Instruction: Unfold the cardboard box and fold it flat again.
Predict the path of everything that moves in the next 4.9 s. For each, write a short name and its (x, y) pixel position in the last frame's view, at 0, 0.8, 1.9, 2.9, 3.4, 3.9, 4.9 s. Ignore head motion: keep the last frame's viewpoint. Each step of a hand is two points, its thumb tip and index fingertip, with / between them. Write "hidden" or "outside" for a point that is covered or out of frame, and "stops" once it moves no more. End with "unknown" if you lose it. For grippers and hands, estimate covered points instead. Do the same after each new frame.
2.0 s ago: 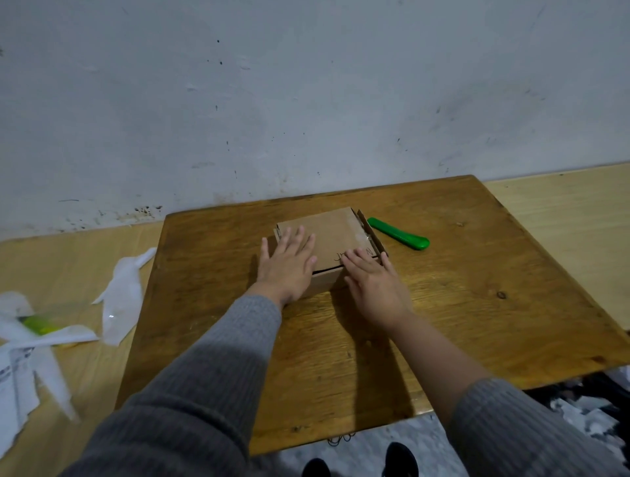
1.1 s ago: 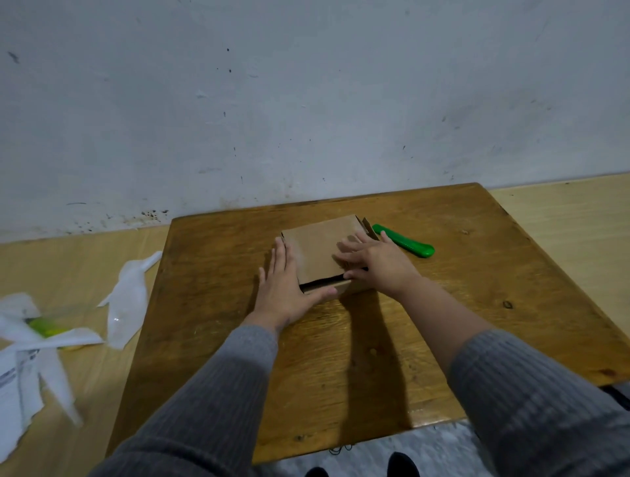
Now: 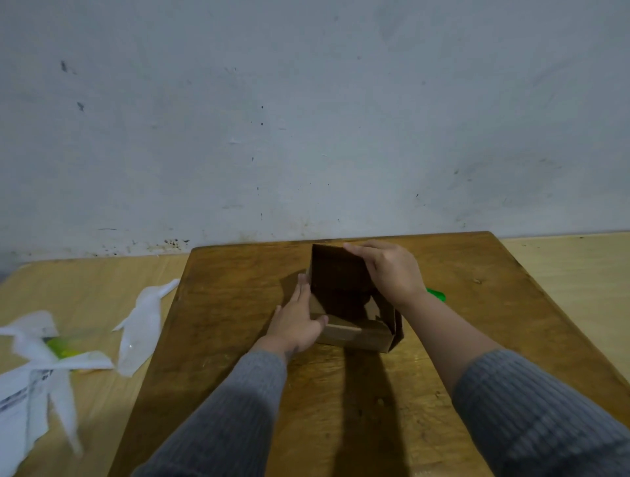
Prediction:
brown cardboard box: (352, 300) (377, 285) (347, 299) (352, 309) (357, 305) (356, 304) (360, 313)
left hand: (327, 316)/(308, 274) (351, 284)/(315, 260) (314, 313)/(279, 297) (315, 321)/(312, 302) (327, 331)/(335, 303) (330, 335)/(326, 303) (333, 332)/(327, 303)
right hand: (361, 257)/(347, 244) (417, 254)/(411, 227) (343, 282)/(333, 276) (359, 322)/(354, 304) (383, 334)/(376, 327) (374, 319)/(382, 332) (367, 369)/(368, 339)

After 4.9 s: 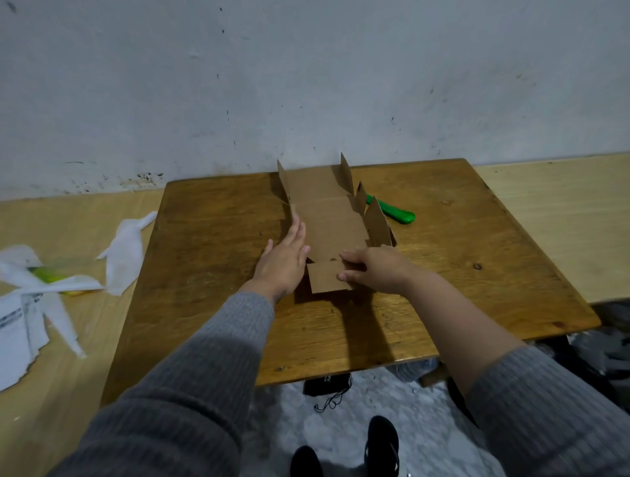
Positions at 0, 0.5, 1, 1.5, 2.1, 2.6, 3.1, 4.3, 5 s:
brown cardboard box: (331, 226) (336, 243) (333, 248) (329, 249) (330, 245) (339, 243) (344, 244) stops
left hand: (307, 245)/(301, 220) (320, 257)/(300, 220) (297, 264)/(275, 225) (291, 271)/(260, 245) (295, 274)/(251, 244) (305, 285)/(267, 245) (347, 271)/(329, 236) (348, 265)/(329, 243) (356, 273)/(332, 245)
right hand: (337, 271)/(339, 250) (340, 295)/(337, 270) (325, 295)/(330, 256) (327, 296)/(335, 252) (305, 252)/(304, 242) (288, 239)/(292, 221) (344, 229)/(347, 209) (347, 255)/(341, 230) (400, 230)/(412, 214)

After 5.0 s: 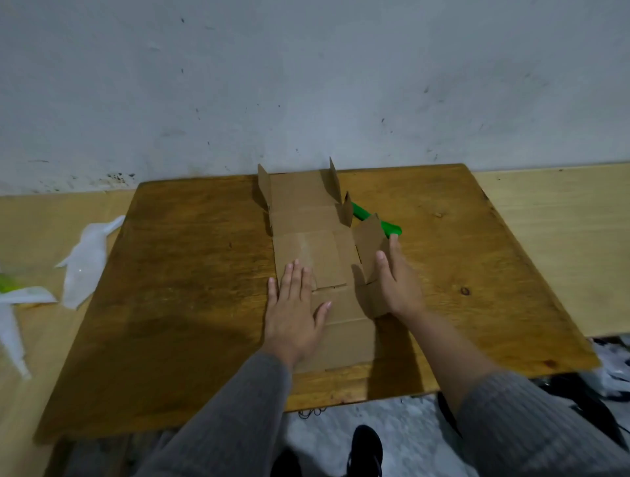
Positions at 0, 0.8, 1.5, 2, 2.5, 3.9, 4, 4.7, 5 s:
brown cardboard box: (317, 264) (313, 265) (319, 262) (319, 264) (318, 263) (314, 247) (315, 246) (310, 229) (304, 230)
left hand: (328, 295)/(305, 262) (311, 296)/(305, 263) (309, 308)/(305, 273) (301, 319)/(305, 288) (292, 339)/(302, 287) (294, 308)/(300, 285) (298, 316)/(300, 285) (294, 278)/(268, 242) (289, 269)/(279, 244)
right hand: (378, 251)/(395, 231) (341, 279)/(333, 249) (331, 298)/(333, 259) (352, 300)/(343, 281) (372, 316)/(349, 284) (376, 307)/(357, 281) (374, 304)/(357, 281) (363, 257)/(374, 222) (344, 259)/(339, 237)

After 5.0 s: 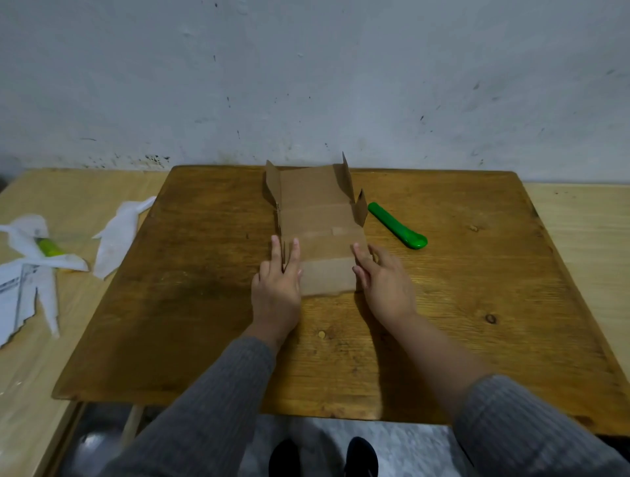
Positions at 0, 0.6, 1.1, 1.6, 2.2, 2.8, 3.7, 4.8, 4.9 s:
brown cardboard box: (319, 230) (316, 223) (301, 251) (295, 263) (298, 254) (306, 249) (312, 240) (273, 256) (267, 262)
left hand: (298, 269)/(292, 241) (306, 257)/(303, 232) (301, 282)/(273, 253) (291, 299)/(274, 257) (300, 264)/(269, 220) (313, 259)/(281, 230) (310, 265)/(286, 235) (281, 260)/(261, 229) (271, 267)/(249, 239)
right hand: (357, 265)/(356, 241) (351, 255)/(346, 236) (321, 303)/(315, 282) (318, 285)/(327, 260) (302, 284)/(319, 264) (336, 266)/(332, 262) (366, 217)/(389, 201) (314, 260)/(300, 225) (304, 264)/(290, 230)

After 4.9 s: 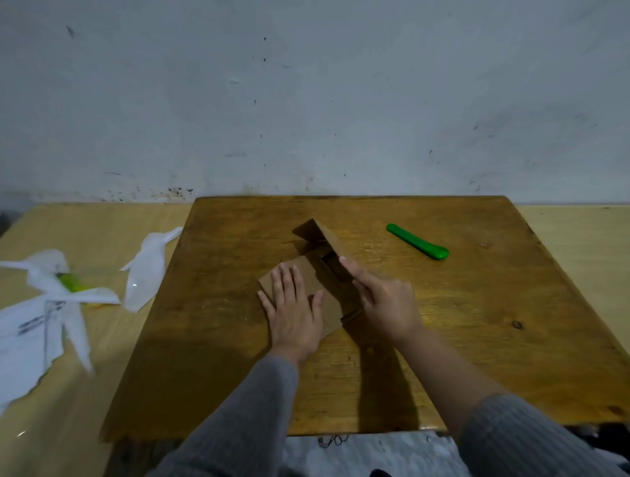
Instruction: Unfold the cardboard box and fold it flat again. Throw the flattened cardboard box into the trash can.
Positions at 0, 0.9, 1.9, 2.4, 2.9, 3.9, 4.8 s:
brown cardboard box: (315, 283) (319, 283) (343, 278) (551, 318) outside outside outside
left hand: (316, 288)/(291, 264) (324, 290)/(291, 265) (339, 293)/(276, 247) (527, 334)/(490, 241) outside outside/(612, 437) outside
right hand: (353, 283)/(341, 252) (342, 292)/(348, 257) (377, 264)/(380, 235) (609, 331)/outside outside outside outside

